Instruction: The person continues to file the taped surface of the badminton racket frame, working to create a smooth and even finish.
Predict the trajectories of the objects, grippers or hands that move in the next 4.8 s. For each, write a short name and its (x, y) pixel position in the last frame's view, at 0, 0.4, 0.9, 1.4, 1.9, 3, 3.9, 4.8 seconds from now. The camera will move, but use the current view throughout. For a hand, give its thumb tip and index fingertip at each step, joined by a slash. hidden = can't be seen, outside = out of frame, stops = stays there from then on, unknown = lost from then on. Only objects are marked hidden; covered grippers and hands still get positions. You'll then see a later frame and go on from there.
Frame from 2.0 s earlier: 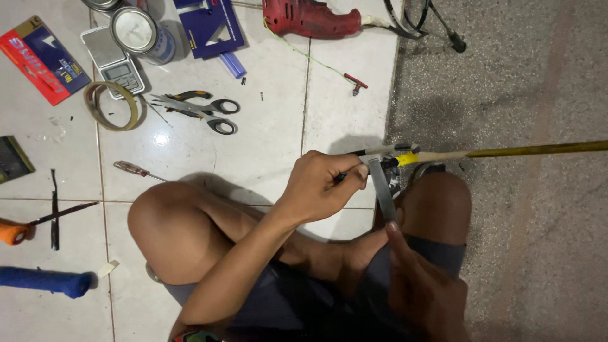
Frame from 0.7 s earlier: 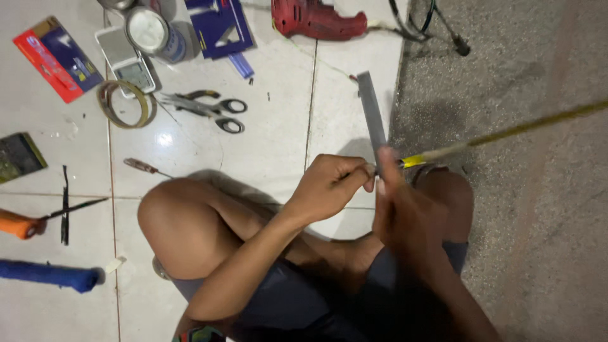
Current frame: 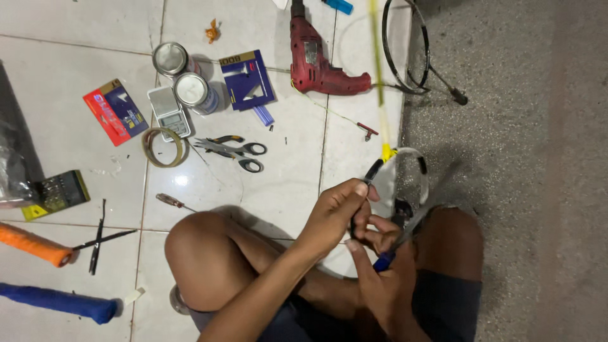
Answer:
yellow and black badminton racket: (388, 153) (338, 171) (340, 175) (337, 176) (333, 177) (352, 191) (342, 188) (339, 182)
flat metal file with blue handle: (421, 212) (535, 187) (508, 157) (526, 156) (398, 197) (377, 179) (384, 212) (383, 182)
left hand: (364, 186)/(377, 202) (307, 163)/(302, 166) (351, 180)/(349, 179) (354, 177)/(356, 176) (349, 176)/(349, 176) (365, 192)/(365, 187) (354, 189)/(356, 183) (350, 183)/(346, 181)
right hand: (354, 242)/(367, 227) (431, 225)/(442, 229) (442, 196)/(464, 205) (468, 196)/(445, 193) (394, 240)/(381, 225) (383, 228)/(376, 197) (388, 261)/(392, 234) (385, 244)/(389, 211)

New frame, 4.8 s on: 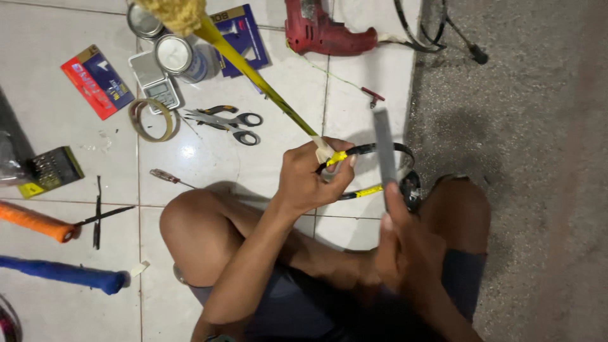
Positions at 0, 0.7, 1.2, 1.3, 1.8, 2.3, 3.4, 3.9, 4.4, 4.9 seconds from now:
yellow and black badminton racket: (336, 157) (333, 155) (342, 164) (340, 164) (342, 166) (344, 170) (337, 185) (353, 204) stops
flat metal file with blue handle: (386, 155) (365, 177) (362, 116) (388, 138) (370, 189) (381, 145) (405, 179) (406, 214) (396, 238) (388, 244)
left hand: (349, 158)/(345, 155) (343, 156)/(331, 168) (353, 164)/(352, 162) (353, 163)/(344, 168) (354, 164)/(344, 168) (355, 169)/(347, 168) (347, 185)/(348, 175) (368, 200)/(364, 194) (367, 203)/(362, 202) (368, 203)/(363, 200)
right hand: (387, 222)/(392, 187) (378, 233)/(373, 202) (374, 186)/(366, 144) (390, 210)/(388, 168) (380, 251)/(377, 213) (386, 223)/(386, 180) (403, 247)/(411, 210) (409, 273)/(413, 240) (405, 297)/(406, 267) (397, 305)/(397, 285)

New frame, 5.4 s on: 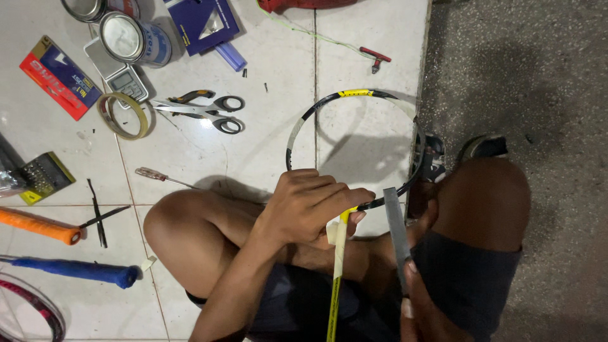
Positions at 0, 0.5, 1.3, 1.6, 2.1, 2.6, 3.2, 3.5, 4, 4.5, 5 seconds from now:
yellow and black badminton racket: (346, 213) (344, 211) (346, 214) (344, 217) (346, 216) (348, 220) (345, 221) (346, 223) (336, 212) (337, 215) (329, 207)
flat metal file with blue handle: (397, 233) (391, 233) (382, 221) (367, 167) (390, 225) (379, 188) (400, 231) (382, 220) (412, 197) (377, 213) (357, 143)
left hand: (359, 208)/(368, 199) (357, 208)/(362, 203) (358, 210)/(360, 204) (359, 214)/(359, 207) (362, 213)/(359, 210) (354, 218)/(358, 215) (362, 210)/(359, 215) (359, 216)/(358, 217) (358, 207)/(357, 208) (358, 215)/(357, 210) (352, 203)/(338, 211)
right hand: (415, 218)/(424, 240) (411, 300)/(409, 271) (431, 211)/(423, 237) (378, 261)/(372, 199) (373, 219)/(394, 192) (378, 279)/(384, 226) (400, 300)/(404, 267) (383, 284)/(388, 251) (407, 282)/(415, 243) (391, 290)/(388, 252) (382, 240)/(378, 196)

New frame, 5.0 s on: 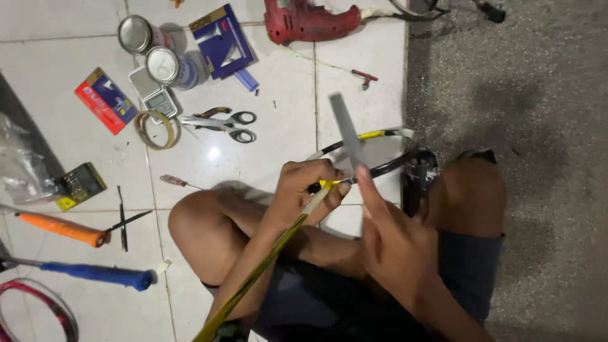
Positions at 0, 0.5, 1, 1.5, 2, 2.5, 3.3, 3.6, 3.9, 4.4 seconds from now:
yellow and black badminton racket: (328, 184) (327, 181) (333, 187) (330, 183) (333, 187) (342, 196) (322, 176) (328, 176) (340, 154) (362, 120)
flat metal file with blue handle: (349, 136) (372, 199) (345, 123) (369, 200) (371, 136) (370, 185) (464, 124) (474, 124) (463, 110) (448, 94)
left hand: (346, 180)/(335, 188) (346, 178)/(335, 184) (347, 184)/(334, 194) (347, 181)/(339, 185) (349, 184)/(333, 192) (360, 196)/(345, 199) (334, 185)/(334, 167) (338, 184)/(344, 166) (347, 160)/(350, 143) (352, 114)/(351, 97)
right hand: (374, 218)/(367, 176) (390, 270)/(383, 231) (364, 214)/(355, 157) (385, 270)/(379, 231) (381, 223)/(381, 176) (381, 267)/(378, 217) (429, 180)/(432, 174) (436, 184)/(447, 166) (429, 160)/(454, 185) (429, 125)/(441, 147)

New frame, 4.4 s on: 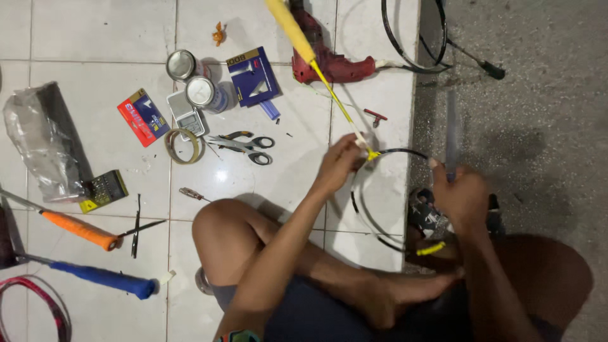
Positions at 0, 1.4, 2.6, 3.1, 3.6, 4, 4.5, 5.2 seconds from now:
yellow and black badminton racket: (371, 154) (387, 153) (404, 148) stops
flat metal file with blue handle: (451, 138) (456, 126) (444, 150) (423, 160) (408, 134) (430, 161) (422, 157) (422, 156)
red electric drill: (321, 60) (353, 38) hidden hidden hidden hidden hidden hidden
left hand: (363, 147)/(363, 133) (367, 52)/(343, 25) (411, 150)/(412, 142) (413, 145)/(413, 141) stops
right hand: (433, 164)/(444, 185) (441, 148)/(464, 170) (457, 180)/(463, 154) (442, 201)/(433, 177) (424, 172)/(420, 150) (443, 197)/(441, 175) (438, 194)/(432, 171) (438, 194)/(431, 170)

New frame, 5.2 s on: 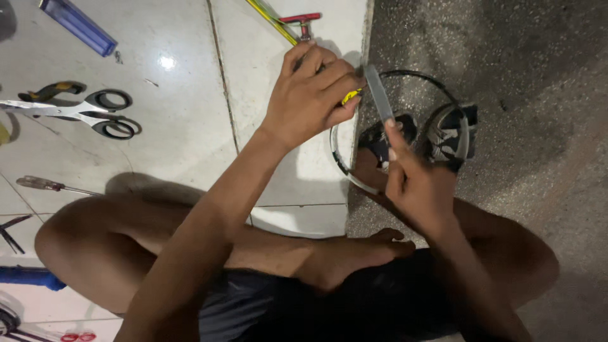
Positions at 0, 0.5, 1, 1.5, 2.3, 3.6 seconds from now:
flat metal file with blue handle: (380, 97) (373, 70) (376, 90) (376, 82) (375, 74) (372, 74)
left hand: (358, 90)/(356, 82) (357, 87)/(355, 82) (359, 88)/(350, 85) (356, 81)/(348, 80) (356, 79)/(350, 79) (352, 77)/(351, 78)
right hand: (396, 157)/(391, 125) (396, 142)/(386, 105) (394, 147)/(388, 117) (394, 140)/(388, 111) (391, 135)/(386, 104) (391, 132)/(386, 101)

